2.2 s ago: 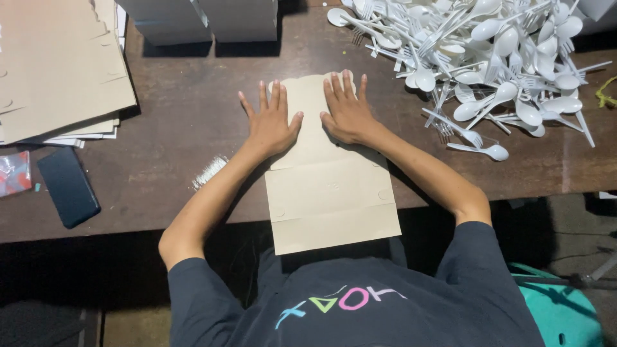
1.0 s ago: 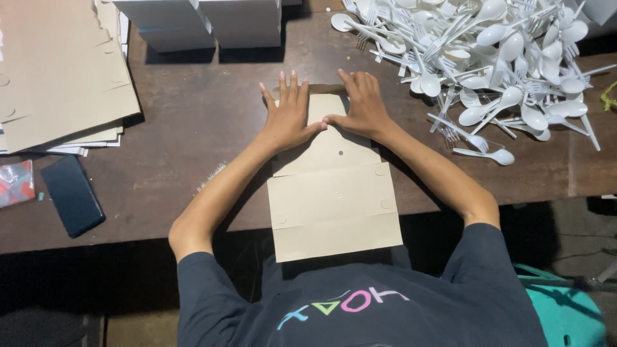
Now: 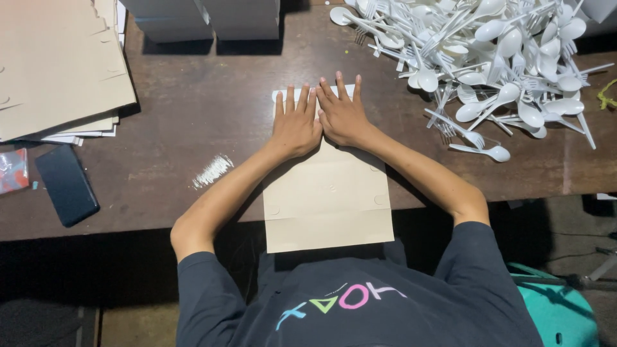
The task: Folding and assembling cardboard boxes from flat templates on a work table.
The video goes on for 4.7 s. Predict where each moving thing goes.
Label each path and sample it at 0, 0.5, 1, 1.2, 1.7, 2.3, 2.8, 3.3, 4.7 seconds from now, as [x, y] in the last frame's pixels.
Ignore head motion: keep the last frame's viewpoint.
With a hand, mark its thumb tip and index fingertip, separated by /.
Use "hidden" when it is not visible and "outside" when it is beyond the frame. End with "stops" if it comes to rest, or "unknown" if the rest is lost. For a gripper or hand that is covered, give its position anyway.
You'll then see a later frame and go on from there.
tan and white cardboard box template: [325, 168] [327, 167] [327, 166] [327, 166] [315, 171] [315, 171] [313, 171] [314, 154] [319, 130]
left hand: [317, 122]/[313, 93] [316, 116]/[312, 90] [307, 105]/[292, 85] [296, 106]/[280, 86] [349, 107]/[333, 88] [292, 109]/[272, 91] [281, 111]/[269, 92] [283, 115]/[266, 86] [310, 136]/[295, 110]
right hand: [319, 111]/[317, 88] [321, 109]/[318, 86] [335, 98]/[336, 80] [341, 101]/[342, 81] [332, 112]/[334, 88] [323, 109]/[329, 83] [298, 116]/[304, 87] [337, 97]/[349, 72] [354, 114]/[364, 87]

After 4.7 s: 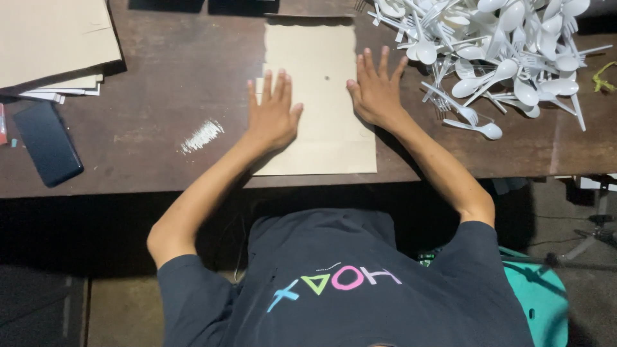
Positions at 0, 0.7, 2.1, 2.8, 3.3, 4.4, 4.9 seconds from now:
tan and white cardboard box template: [312, 97] [306, 98] [313, 108] [326, 144] [326, 139] [317, 145] [316, 142]
left hand: [302, 102]/[288, 74] [289, 100]/[285, 75] [305, 131]/[284, 126] [308, 123]/[301, 95] [307, 113]/[283, 84] [340, 97]/[324, 76] [328, 102]/[311, 76]
right hand: [349, 81]/[360, 53] [297, 164]/[284, 157] [351, 85]/[357, 68] [301, 108]/[296, 77] [330, 91]/[338, 46] [332, 110]/[322, 93] [323, 96]/[331, 74]

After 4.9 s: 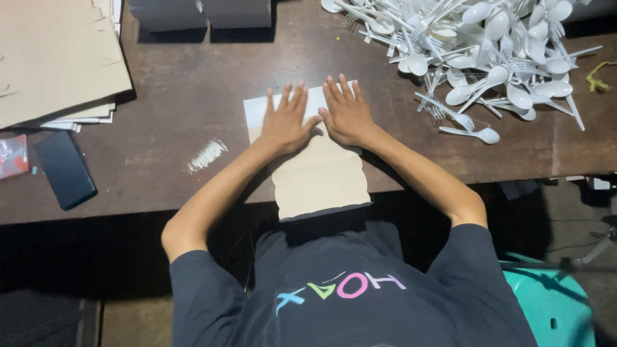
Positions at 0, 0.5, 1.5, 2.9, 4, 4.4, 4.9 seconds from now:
left hand: [323, 114]/[307, 91] [282, 116]/[266, 94] [321, 105]/[301, 83] [272, 101]/[254, 83] [283, 103]/[273, 91] [284, 115]/[276, 95] [276, 102]/[271, 92]
right hand: [318, 108]/[325, 88] [302, 109]/[304, 83] [328, 106]/[336, 82] [328, 104]/[333, 78] [331, 103]/[339, 81] [327, 105]/[335, 78] [331, 90]/[334, 89]

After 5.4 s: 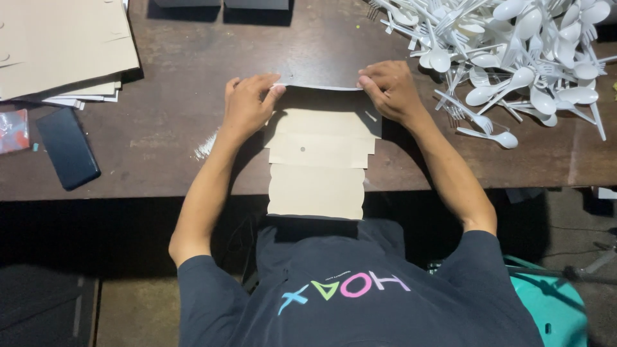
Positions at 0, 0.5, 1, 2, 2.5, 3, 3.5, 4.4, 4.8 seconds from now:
tan and white cardboard box template: [319, 150] [326, 138] [327, 149] [323, 119] [327, 109] [327, 114] [327, 128] stops
left hand: [282, 86]/[281, 79] [290, 105]/[281, 82] [265, 107]/[278, 86] [275, 89]/[258, 49] [293, 70]/[296, 79] [305, 121]/[311, 107] [334, 113]/[324, 91] [317, 106]/[308, 87] [350, 107]/[345, 83]
right hand: [360, 80]/[359, 90] [350, 106]/[350, 85] [379, 87]/[361, 75] [367, 74]/[374, 71] [359, 74]/[363, 78] [343, 107]/[347, 100] [332, 121]/[335, 98] [342, 108]/[346, 84] [342, 108]/[341, 85]

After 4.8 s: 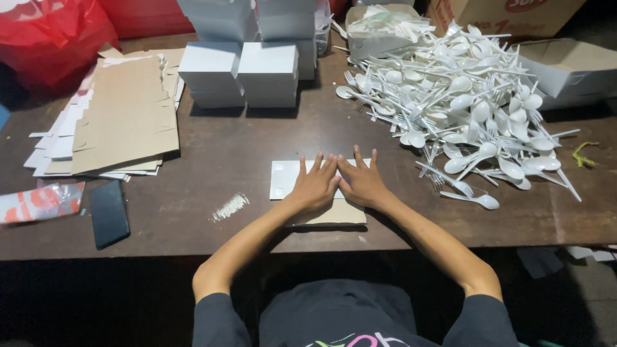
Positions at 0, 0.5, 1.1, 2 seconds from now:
left hand: [341, 177]/[337, 159] [296, 175]/[288, 159] [294, 175]/[288, 160] [337, 175]/[323, 158]
right hand: [336, 179]/[335, 161] [333, 176]/[338, 160] [318, 175]/[319, 159] [345, 174]/[344, 157]

